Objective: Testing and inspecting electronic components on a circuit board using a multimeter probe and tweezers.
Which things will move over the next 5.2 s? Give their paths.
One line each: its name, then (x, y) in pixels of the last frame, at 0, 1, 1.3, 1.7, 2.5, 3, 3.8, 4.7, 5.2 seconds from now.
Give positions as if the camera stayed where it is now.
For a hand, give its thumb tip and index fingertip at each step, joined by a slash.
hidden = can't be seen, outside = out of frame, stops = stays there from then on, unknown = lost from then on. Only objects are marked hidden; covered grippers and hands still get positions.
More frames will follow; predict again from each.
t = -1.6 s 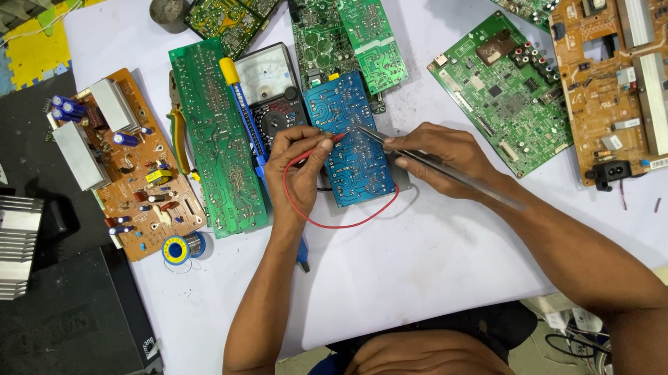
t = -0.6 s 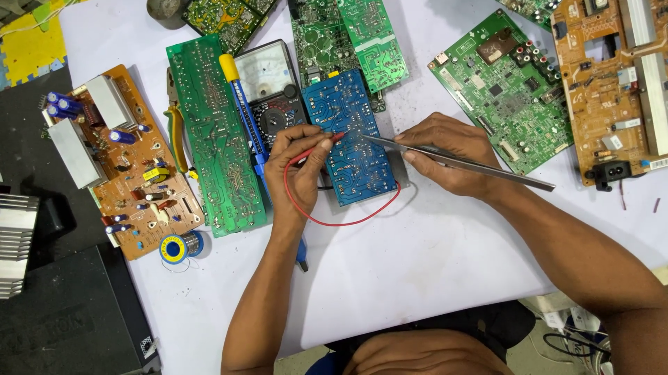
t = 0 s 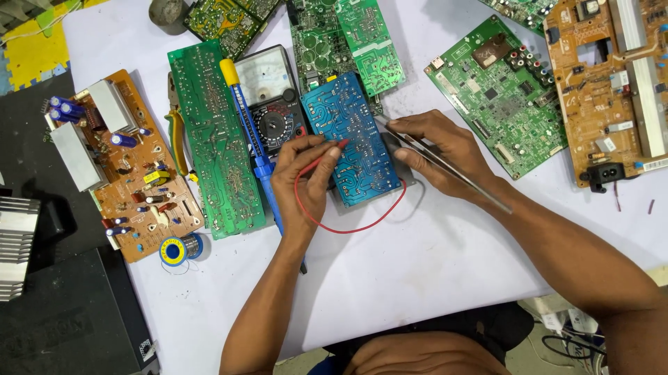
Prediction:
red multimeter probe: (324, 157) (336, 162) (344, 166) (333, 168) (323, 162) (325, 164) (489, 294) (485, 331) (476, 311)
long metal tweezers: (443, 165) (447, 151) (446, 167) (465, 143) (460, 146) (461, 146) (463, 140) (458, 151) (450, 162)
left hand: (336, 152)/(333, 144) (357, 154)/(350, 139) (363, 156)/(363, 141) (353, 155)/(350, 146) (342, 151)/(341, 145) (345, 152)/(341, 142) (522, 250)/(526, 178) (452, 197)/(445, 115) (436, 170)/(412, 99)
right hand: (397, 151)/(395, 128) (385, 159)/(378, 139) (376, 162)/(368, 141) (389, 145)/(389, 136) (391, 148)/(391, 140) (386, 149)/(387, 140) (391, 145)/(388, 128) (385, 149)/(385, 134) (381, 156)/(379, 141)

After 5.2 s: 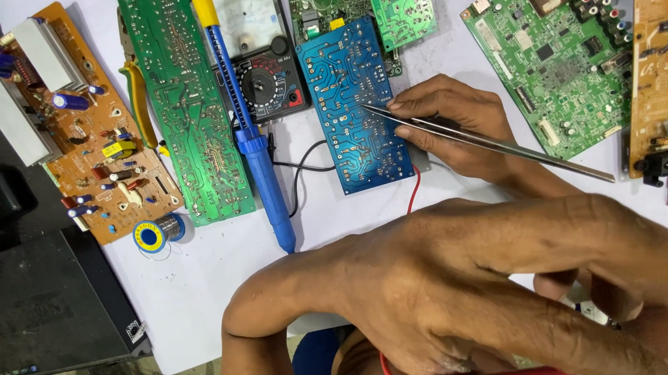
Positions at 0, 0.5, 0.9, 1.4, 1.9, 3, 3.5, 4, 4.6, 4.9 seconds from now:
red multimeter probe: (527, 372) (435, 190) (321, 136) (325, 144) (332, 148) (324, 150) (324, 151) (323, 145) (318, 147) (317, 137)
long metal tweezers: (486, 143) (520, 143) (503, 128) (492, 130) (514, 117) (495, 129) (508, 130) (492, 128) (488, 138) (480, 123)
left hand: (481, 166)/(460, 60) (477, 213)/(482, 157) (339, 129)/(332, 108) (344, 132)/(339, 116) (350, 137)/(349, 123) (344, 138)/(344, 128) (348, 140)/(347, 130) (345, 132)/(341, 117) (335, 132)/(336, 124) (333, 128)/(329, 115)
right hand: (396, 129)/(396, 109) (421, 143)/(410, 126) (406, 116)/(407, 104) (401, 118)/(402, 107) (410, 114)/(410, 104) (403, 123)/(404, 109) (406, 137)/(405, 124) (401, 118)/(400, 104) (398, 132)/(395, 116) (396, 124)/(391, 104)

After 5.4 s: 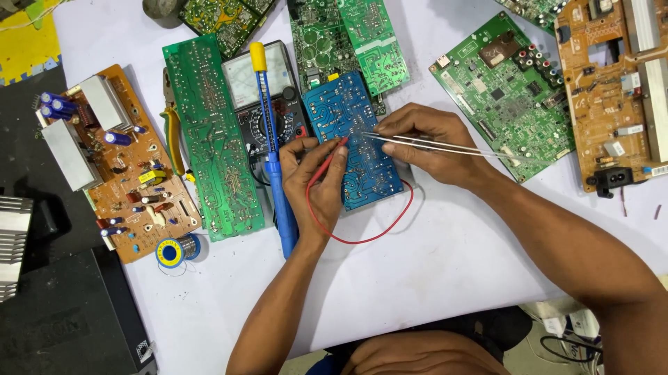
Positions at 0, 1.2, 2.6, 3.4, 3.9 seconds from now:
long metal tweezers: (449, 147) (458, 148) (468, 138) (468, 136) (459, 149)
left hand: (343, 151)/(336, 140) (346, 156)/(341, 146) (342, 163)/(340, 154) (344, 164)/(340, 154) (340, 160)/(336, 150)

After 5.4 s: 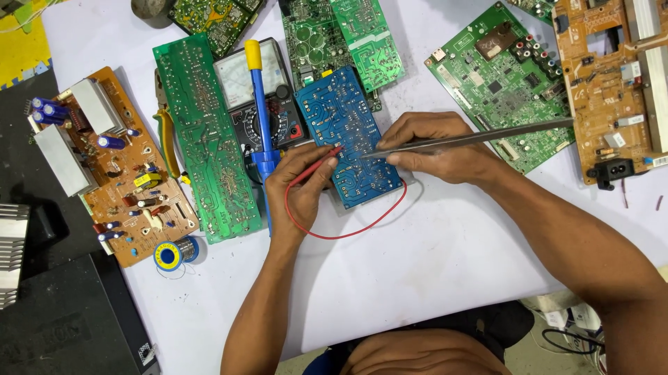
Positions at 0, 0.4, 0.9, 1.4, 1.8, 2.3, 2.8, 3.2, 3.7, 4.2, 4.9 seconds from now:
long metal tweezers: (468, 139) (466, 142) (449, 164) (465, 149) (451, 160) (461, 145) (459, 139) (462, 138) (457, 139) (451, 140) (466, 133)
left hand: (338, 164)/(333, 150) (338, 164)/(334, 153) (335, 161)/(331, 151) (335, 158)/(330, 149) (341, 160)/(336, 151) (339, 152)/(335, 141) (340, 151)/(335, 141) stops
right hand: (388, 157)/(386, 148) (387, 155)/(385, 145) (379, 159)/(375, 148) (385, 141)/(386, 130) (384, 149)/(381, 136) (384, 142)/(383, 132) (384, 142)/(381, 132) (385, 139)/(383, 128) (384, 128)/(382, 118) (382, 128)/(380, 122) (386, 132)/(386, 131)

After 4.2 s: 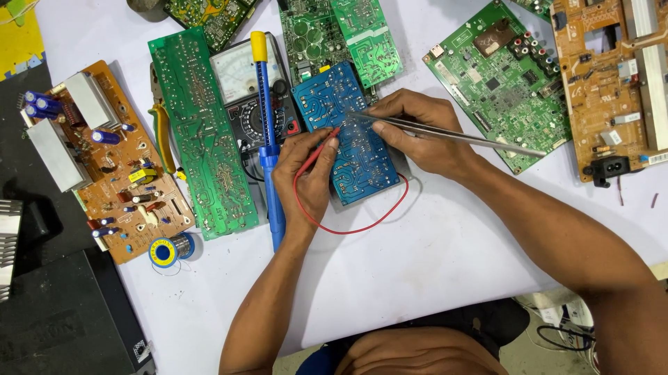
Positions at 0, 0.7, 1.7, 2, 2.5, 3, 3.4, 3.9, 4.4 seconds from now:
long metal tweezers: (447, 133) (462, 127) (470, 120) (473, 122) (461, 146) (456, 151) (453, 156) (487, 138) (457, 145)
right hand: (378, 122)/(376, 115) (382, 126)/(382, 125) (388, 138)/(388, 134) (389, 141)/(389, 137) (381, 139)/(381, 128) (379, 146)/(377, 135) (379, 146)/(376, 135) (397, 131)/(397, 128) (385, 126)/(385, 116)

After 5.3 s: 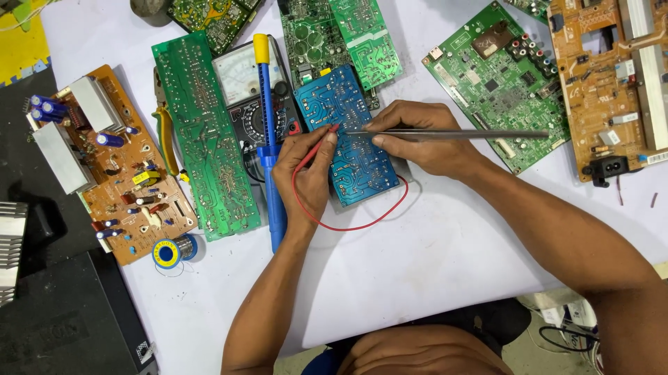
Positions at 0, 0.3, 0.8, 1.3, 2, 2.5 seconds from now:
long metal tweezers: (447, 133) (441, 130) (430, 134) (406, 118) (435, 128) (438, 124)
left hand: (334, 136)/(328, 125) (327, 131)/(321, 119) (325, 129)/(322, 121) (329, 129)/(324, 121) (323, 128)/(317, 118) (321, 132)/(318, 120)
right hand: (374, 136)/(371, 125) (373, 128)/(369, 116) (366, 119)/(364, 108) (361, 118)/(357, 104) (361, 123)/(357, 113) (371, 122)/(366, 106)

